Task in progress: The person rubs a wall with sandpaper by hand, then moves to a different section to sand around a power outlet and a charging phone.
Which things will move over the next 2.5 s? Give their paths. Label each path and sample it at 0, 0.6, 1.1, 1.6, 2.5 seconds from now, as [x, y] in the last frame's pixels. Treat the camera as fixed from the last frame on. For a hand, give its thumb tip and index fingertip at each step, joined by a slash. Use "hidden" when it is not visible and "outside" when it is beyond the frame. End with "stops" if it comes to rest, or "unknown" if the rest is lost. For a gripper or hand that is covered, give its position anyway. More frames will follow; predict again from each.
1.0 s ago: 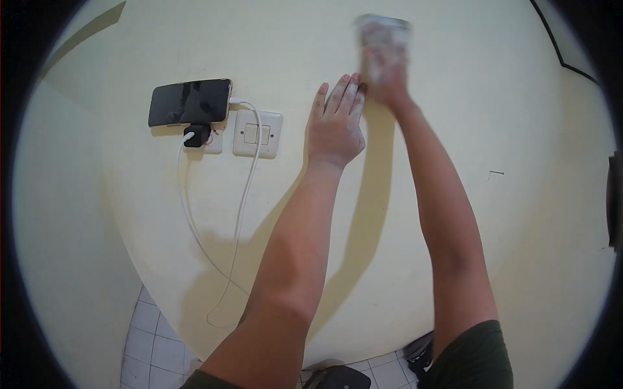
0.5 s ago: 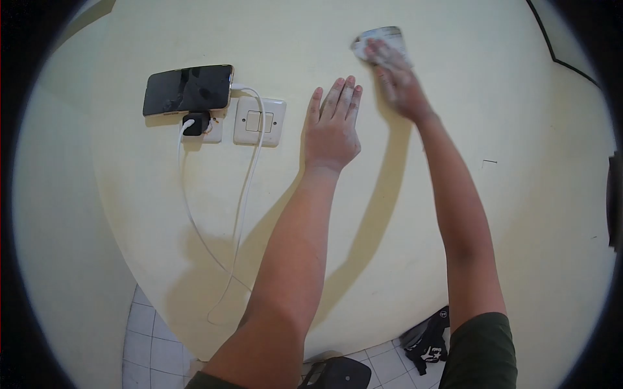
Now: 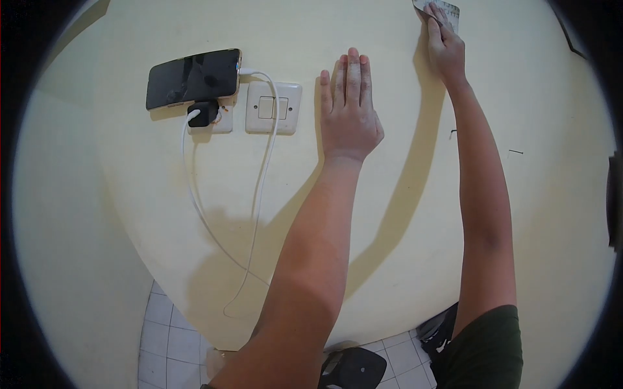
worn sandpaper sheet with printed backing: [438, 15] [396, 58] [432, 38] [461, 46] [391, 57]
left hand: [361, 104]/[358, 59] [365, 107]/[373, 60] [367, 110]/[376, 63] [382, 110]/[381, 64] [403, 125]/[416, 83]
right hand: [424, 25]/[420, 10] [393, 87]/[378, 75] [423, 59]/[416, 37] [435, 41]/[447, 22] [417, 93]/[392, 70]

